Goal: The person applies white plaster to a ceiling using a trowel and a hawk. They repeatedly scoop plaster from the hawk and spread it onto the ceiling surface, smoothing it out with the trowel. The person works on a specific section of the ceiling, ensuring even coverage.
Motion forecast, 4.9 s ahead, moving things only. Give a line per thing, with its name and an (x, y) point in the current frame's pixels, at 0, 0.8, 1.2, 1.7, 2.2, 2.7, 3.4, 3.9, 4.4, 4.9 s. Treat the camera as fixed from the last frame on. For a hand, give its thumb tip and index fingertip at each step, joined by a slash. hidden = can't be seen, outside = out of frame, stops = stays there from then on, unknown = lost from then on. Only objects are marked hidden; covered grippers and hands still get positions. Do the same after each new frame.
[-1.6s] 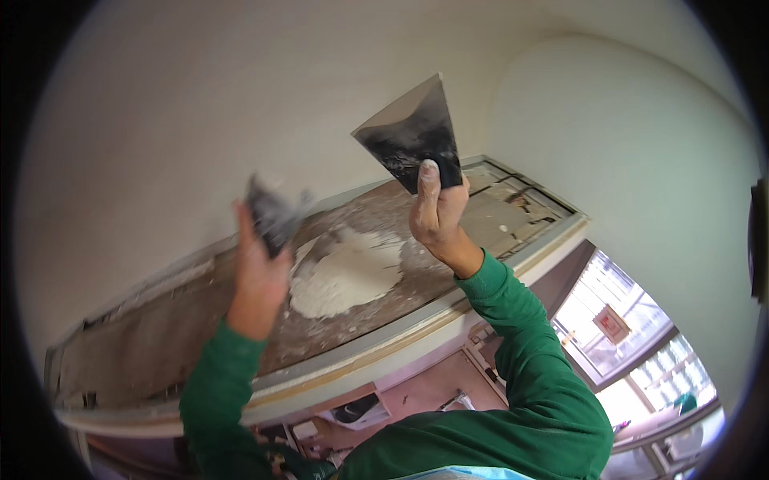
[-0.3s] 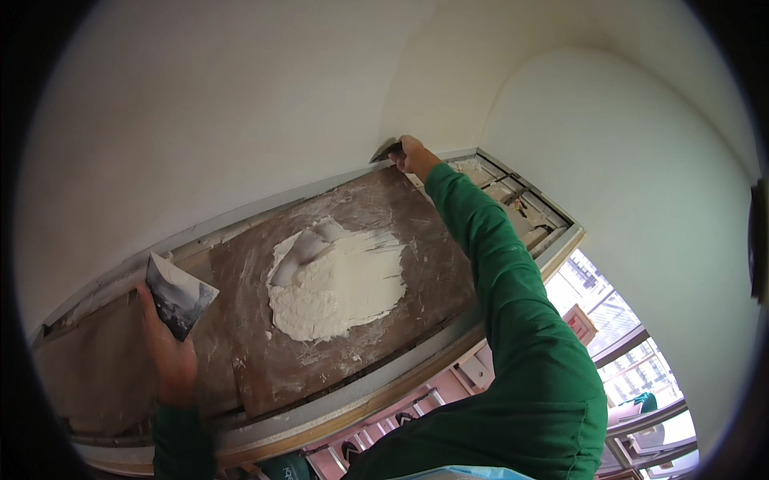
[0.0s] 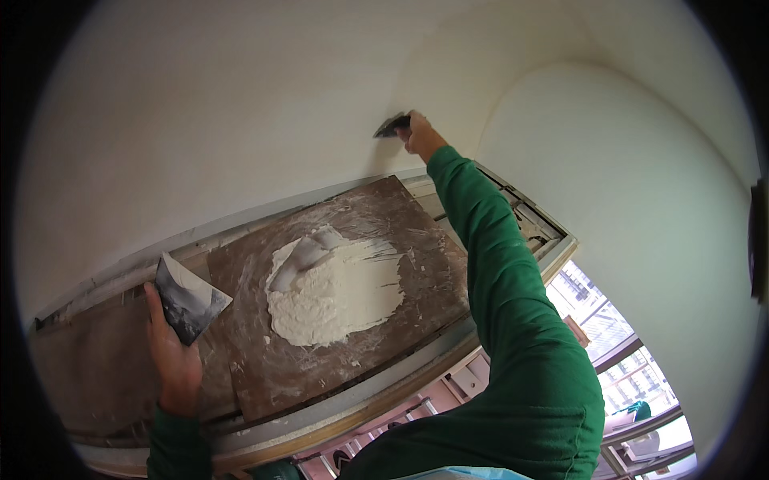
large dark blue plastering scraper: (392, 126) (445, 22) outside (576, 145) (508, 289) (566, 228) (538, 257) (508, 209) (533, 233) (553, 242)
small dark metal plastering scraper: (189, 299) (185, 299) (179, 294) (178, 297) (286, 270) (491, 234) (518, 222) (516, 216) (513, 208) (492, 207)
left hand: (144, 294)/(166, 281) (141, 293)/(162, 282) (135, 292)/(156, 277) (141, 294)/(161, 278) (258, 266)/(268, 251) (478, 209)/(481, 211) (514, 190)/(510, 195) (512, 177)/(504, 179) (505, 232)/(515, 219) (492, 174)/(500, 191)
right hand: (403, 114)/(397, 118) (474, 17)/(461, 16) (532, 5)/outside (595, 177)/(577, 149) (521, 305)/(512, 292) (577, 254)/(556, 233) (533, 243)/(538, 259) (521, 223)/(515, 218) (547, 227)/(534, 217) (543, 254)/(569, 232)

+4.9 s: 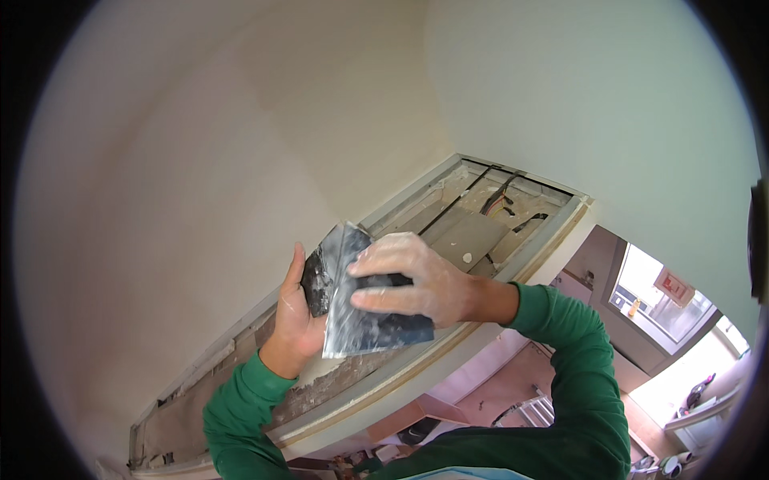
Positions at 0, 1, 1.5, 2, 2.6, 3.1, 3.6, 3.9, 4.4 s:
large dark blue plastering scraper: (367, 300) (359, 128) (362, 13) outside (353, 9) (360, 54) (379, 103) (310, 169) (329, 137)
small dark metal plastering scraper: (322, 274) (260, 278) (201, 375) (194, 374) (195, 374) (195, 375) (202, 365) (238, 308) (232, 277)
left hand: (303, 246)/(341, 246) (260, 301)/(259, 276) (201, 380)/(191, 370) (188, 377)/(180, 372) (193, 379)/(184, 376) (197, 383)/(188, 382) (198, 377)/(190, 372) (202, 310)/(218, 294) (201, 264)/(218, 254)
right hand: (395, 305)/(360, 291) (369, 130)/(360, 121) (389, 21)/(374, 1) (391, 3)/outside (373, 19)/(353, 4) (376, 66)/(356, 50) (392, 113)/(374, 99) (339, 193)/(306, 170) (354, 150)/(318, 139)

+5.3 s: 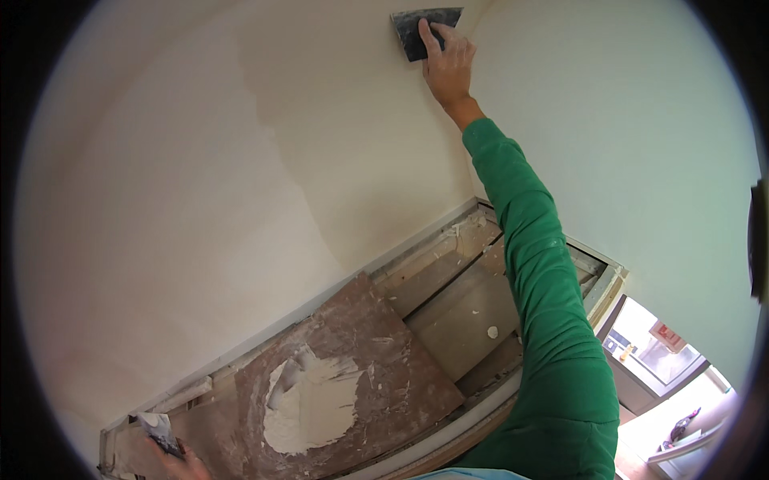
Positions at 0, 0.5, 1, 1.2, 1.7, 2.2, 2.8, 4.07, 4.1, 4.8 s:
large dark blue plastering scraper: (423, 31) (415, 124) outside outside (367, 77) (381, 217) (295, 369) (304, 418) (316, 426) (351, 418)
small dark metal plastering scraper: (160, 433) (161, 429) (170, 430) (170, 427) (169, 431) (183, 416) (266, 445) (213, 426) stops
left hand: (155, 437)/(152, 426) (151, 435)/(151, 424) (158, 434)/(157, 424) (160, 433)/(157, 422) (157, 438)/(161, 425) (172, 426)/(166, 412) (224, 433)/(252, 419) (192, 420)/(201, 419) stops
right hand: (432, 53)/(421, 23) (433, 138)/(412, 113) outside outside (386, 95)/(361, 71) (413, 225)/(379, 209) (345, 398)/(292, 396) (335, 418)/(302, 423) (344, 422)/(310, 427) (368, 407)/(340, 412)

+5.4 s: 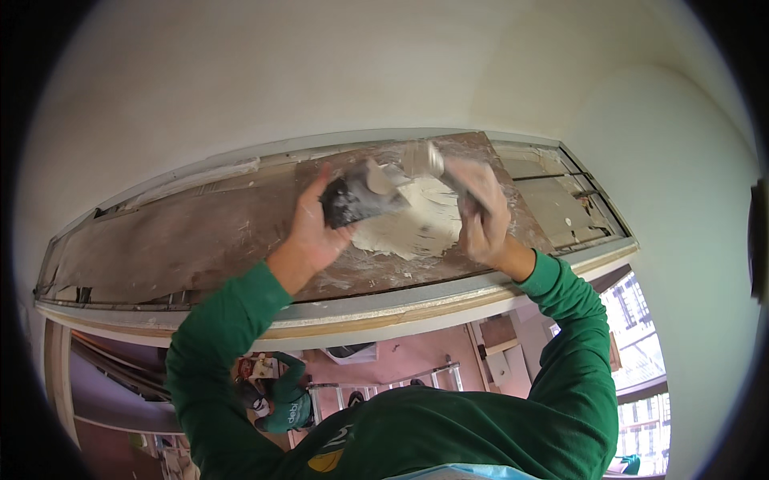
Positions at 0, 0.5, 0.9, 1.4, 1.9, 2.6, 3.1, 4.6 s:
large dark blue plastering scraper: (442, 172) (395, 193) (441, 140) (415, 164) (420, 153) (365, 186) (425, 162) (487, 68)
small dark metal plastering scraper: (358, 196) (352, 208) (351, 204) (359, 198) (351, 188) (288, 157) (340, 191) (297, 230)
left hand: (327, 165)/(357, 174) (332, 176)/(358, 183) (324, 178)/(344, 185) (320, 178)/(347, 185) (306, 176)/(333, 178) (247, 203)/(248, 159) (317, 228)/(332, 192) (282, 260)/(285, 223)
right hand: (461, 199)/(446, 169) (417, 221)/(394, 193) (454, 149)/(444, 136) (442, 155)/(425, 159) (436, 179)/(426, 162) (402, 184)/(382, 183) (460, 158)/(442, 149) (508, 62)/(496, 60)

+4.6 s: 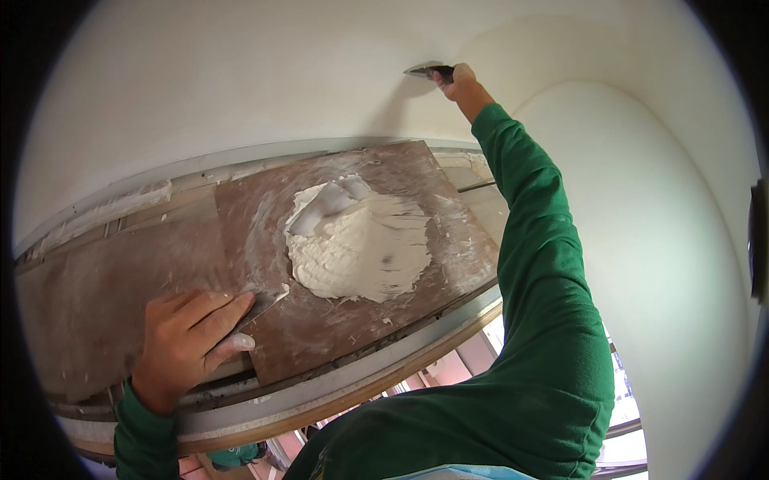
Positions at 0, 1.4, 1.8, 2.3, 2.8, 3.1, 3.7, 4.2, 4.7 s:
large dark blue plastering scraper: (430, 72) (595, 100) (453, 281) (416, 266) (412, 133) (382, 134) (421, 61) (515, 6) (621, 38)
small dark metal plastering scraper: (263, 305) (229, 239) (372, 268) (417, 280) (230, 269) (221, 263) (230, 274) (236, 287) (229, 277)
left hand: (253, 349)/(245, 299) (175, 211)/(216, 205) (351, 209)/(394, 206) (394, 372)/(387, 266) (222, 301)/(230, 262) (210, 302)/(213, 258) (218, 315)/(218, 270) (225, 327)/(225, 286) (223, 310)/(218, 271)
right hand: (455, 68)/(442, 65) (602, 135)/(599, 114) (472, 288)/(466, 286) (465, 240)/(437, 233) (426, 130)/(418, 127) (401, 127)/(396, 124) (446, 60)/(435, 57) (539, 15)/(529, 6) (641, 57)/(634, 44)

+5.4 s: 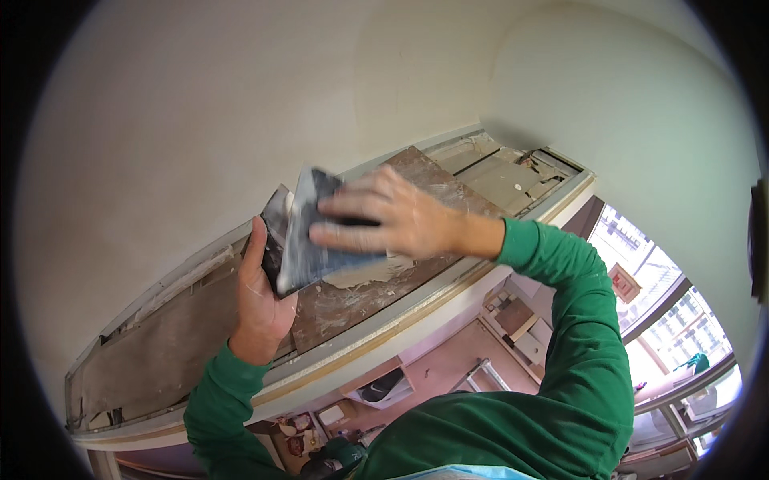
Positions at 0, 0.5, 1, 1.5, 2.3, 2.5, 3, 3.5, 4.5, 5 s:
large dark blue plastering scraper: (324, 230) (325, 224) (383, 139) (369, 163) (383, 47) (372, 29) outside (355, 96) (411, 146) (403, 130)
small dark metal plastering scraper: (276, 234) (278, 241) (240, 283) (221, 284) (222, 288) (220, 294) (226, 290) (238, 267) (234, 265) (244, 262)
left hand: (253, 218)/(290, 204) (270, 292)/(262, 232) (241, 313)/(240, 286) (222, 313)/(214, 286) (226, 316)/(216, 285) (228, 315)/(219, 287) (228, 315)/(219, 288) (201, 259)/(220, 247) (210, 260)/(221, 252) (221, 261)/(228, 249)
right hand: (365, 230)/(324, 228) (357, 195)/(337, 199) (391, 135)/(384, 135) (376, 154)/(372, 154) (399, 36)/(395, 34) (412, 3)/(402, 1) outside (383, 127)/(369, 106) (415, 135)/(409, 134) (414, 116)/(407, 121)

